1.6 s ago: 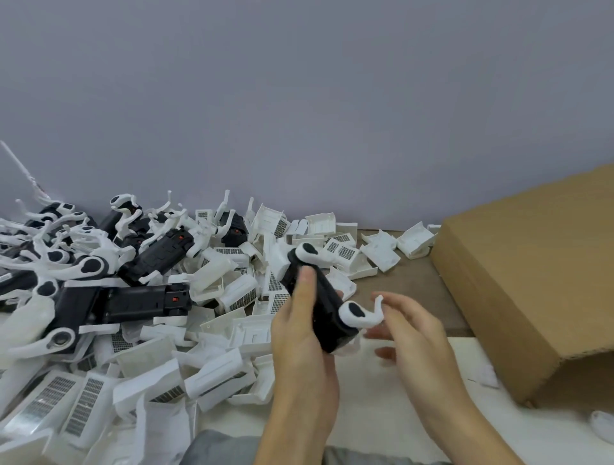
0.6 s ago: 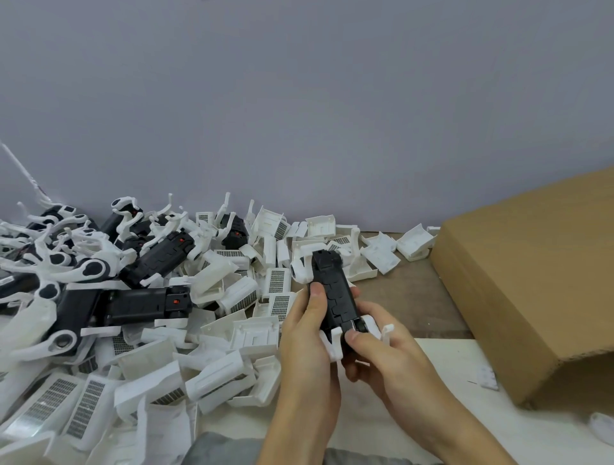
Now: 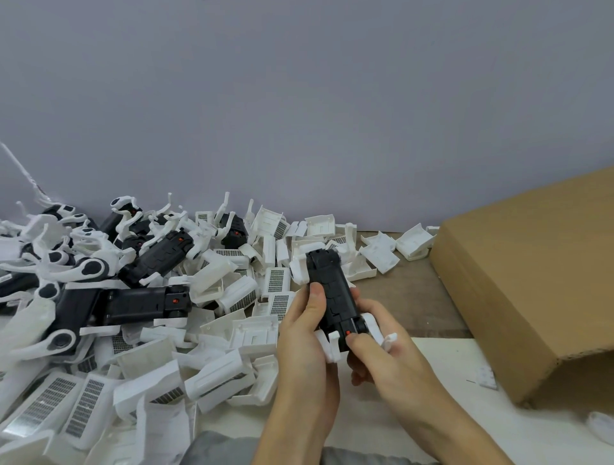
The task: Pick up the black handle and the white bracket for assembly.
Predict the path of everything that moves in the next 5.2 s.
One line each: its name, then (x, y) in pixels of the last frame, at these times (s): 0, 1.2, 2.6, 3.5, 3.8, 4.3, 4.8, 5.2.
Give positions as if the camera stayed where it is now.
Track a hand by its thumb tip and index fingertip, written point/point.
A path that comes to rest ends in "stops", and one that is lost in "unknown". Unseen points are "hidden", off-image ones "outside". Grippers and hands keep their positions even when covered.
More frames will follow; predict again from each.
black toy body with white legs: (335, 299) (328, 299) (326, 290) (301, 293) (308, 294) (331, 295) (339, 296) (351, 300)
white cover with grid pattern: hidden hidden hidden hidden (370, 275) (397, 303) (360, 306) (361, 299)
left hand: (327, 286)/(348, 283) (323, 285)/(333, 281) (331, 283)/(342, 282) (281, 284)/(306, 277) (289, 282)/(314, 279) (317, 281)/(345, 287) (327, 288)/(342, 269) (331, 289)/(355, 279)
right hand: (342, 332)/(334, 315) (347, 335)/(335, 300) (384, 301)/(356, 302) (320, 285)/(329, 297) (383, 253)/(371, 243) (379, 290)/(377, 281) (350, 289)/(349, 291) (344, 288)/(348, 289)

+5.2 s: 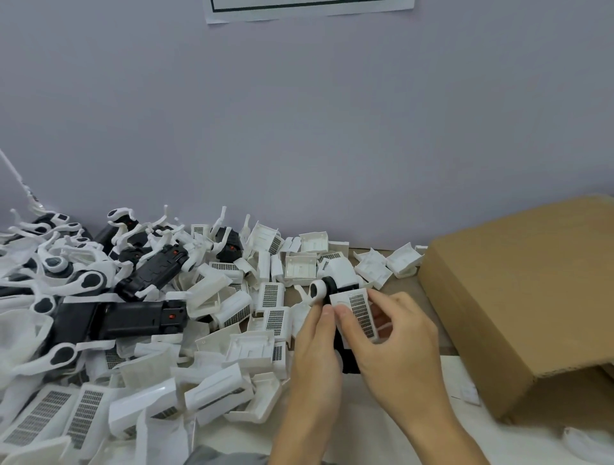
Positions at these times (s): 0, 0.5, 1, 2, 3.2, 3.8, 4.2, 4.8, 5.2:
black toy body with white legs: (343, 316) (341, 318) (353, 323) (351, 322) (343, 305) (346, 292) (379, 301) (362, 320) (357, 312)
white cover with grid pattern: (354, 315) (348, 318) (355, 330) (350, 323) (342, 302) (346, 289) (377, 288) (365, 300) (363, 309)
left hand: (325, 306)/(348, 296) (332, 289)/(349, 291) (343, 304)/(367, 309) (336, 300)/(356, 309) (342, 313)/(341, 292) (322, 309)/(329, 289) (308, 299)/(311, 294) (299, 297)/(315, 286) (319, 298)/(310, 279)
right hand: (338, 305)/(342, 306) (333, 308)/(332, 310) (362, 294)/(332, 309) (355, 305)/(334, 308) (351, 309)/(346, 289) (339, 311)/(351, 289) (385, 293)/(378, 299) (382, 311)/(354, 322) (371, 357)/(364, 295)

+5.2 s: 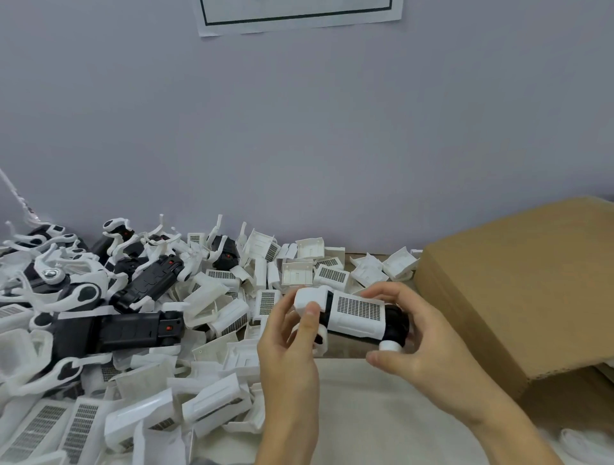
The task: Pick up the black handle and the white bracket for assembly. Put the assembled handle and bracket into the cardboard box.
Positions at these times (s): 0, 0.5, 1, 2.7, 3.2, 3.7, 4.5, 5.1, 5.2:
black toy body with white legs: (352, 318) (355, 312) (392, 320) hidden hidden hidden hidden hidden hidden
black toy body with white legs: (224, 252) (224, 252) (224, 252) (224, 252) (254, 248) (293, 243) (319, 296) (338, 315) (338, 315)
left hand: (314, 305)/(306, 286) (337, 307)/(314, 295) (387, 336)/(370, 285) (343, 338)/(358, 338) unknown
right hand: (367, 363)/(359, 301) (375, 324)/(384, 275) (388, 313)/(367, 324) (275, 242)/(270, 235) unknown

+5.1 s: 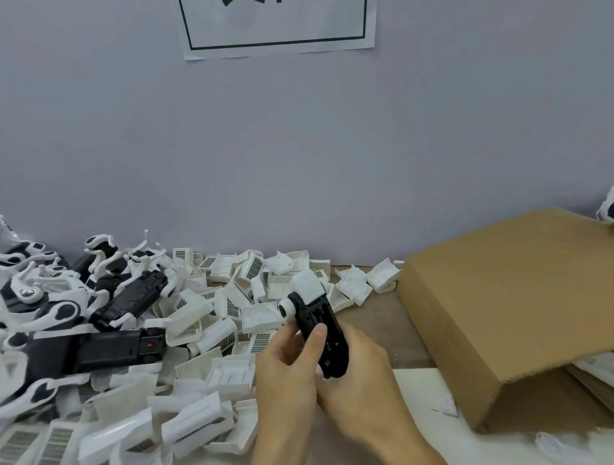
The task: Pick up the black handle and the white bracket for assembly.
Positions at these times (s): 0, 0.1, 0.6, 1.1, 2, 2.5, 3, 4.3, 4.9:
black toy body with white legs: (319, 326) (318, 327) (312, 325) (350, 337) (281, 337) (284, 333) (296, 333) stops
left hand: (323, 328)/(325, 317) (324, 326)/(326, 317) (318, 331)/(322, 314) (342, 357)/(364, 322) (289, 310)/(298, 310) (270, 312)/(279, 305) (273, 318)/(299, 314) (285, 318)/(312, 312) (282, 319)/(308, 314)
right hand: (307, 369)/(307, 330) (314, 374)/(309, 342) (305, 367)/(298, 326) (319, 326)/(351, 298) (336, 324)/(324, 310) (358, 311)/(310, 321) (299, 347)/(294, 354) (304, 361)/(290, 344) (310, 376)/(290, 355)

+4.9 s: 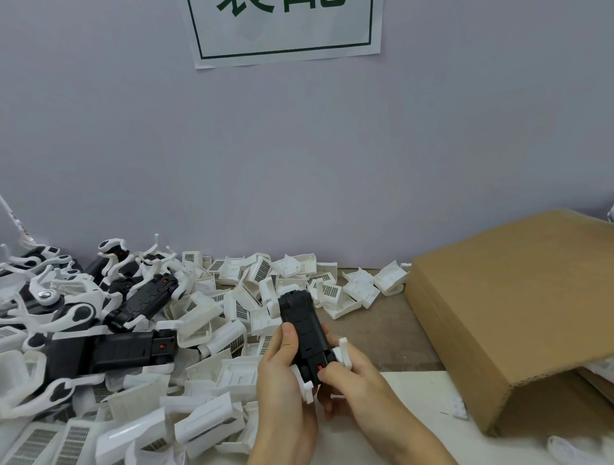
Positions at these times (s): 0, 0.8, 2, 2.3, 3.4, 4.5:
black toy body with white legs: (307, 337) (307, 338) (306, 337) (306, 337) (346, 323) (269, 323)
left hand: (291, 321)/(317, 317) (290, 321)/(316, 317) (291, 318)/(316, 317) (289, 321)/(312, 316) (312, 326)/(322, 320) (253, 322)/(257, 309)
right hand: (320, 377)/(299, 357) (320, 378)/(299, 357) (317, 370)/(300, 344) (318, 373)/(300, 348) (330, 330)/(333, 321) (310, 357)/(294, 345)

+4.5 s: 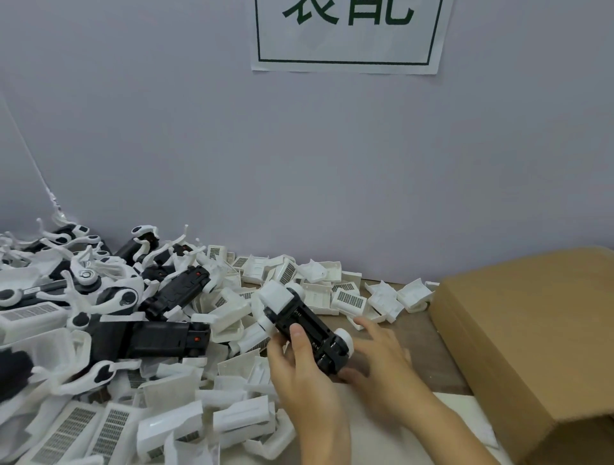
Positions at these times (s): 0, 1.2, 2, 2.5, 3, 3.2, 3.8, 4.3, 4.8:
black toy body with white legs: (305, 329) (354, 338) (363, 335) (357, 342) (372, 349) (370, 350) (365, 340) (360, 341) (355, 338)
white cover with grid pattern: (349, 302) (363, 345) (364, 335) (351, 343) (363, 351) (362, 352) (357, 339) (352, 337) (346, 331)
left hand: (291, 326)/(293, 313) (363, 338)/(368, 324) (355, 328)/(376, 317) (359, 326)/(367, 322) (361, 325)/(378, 337) (360, 329)/(368, 341) (359, 332)/(360, 328) (355, 329)/(362, 332) (360, 333)/(362, 329)
right hand: (337, 366)/(323, 353) (378, 332)/(369, 331) (356, 335)/(365, 314) (371, 335)/(366, 328) (376, 323)/(361, 330) (375, 323)/(360, 332) (377, 324)/(353, 332) (371, 331)/(350, 334) (369, 330)/(358, 334)

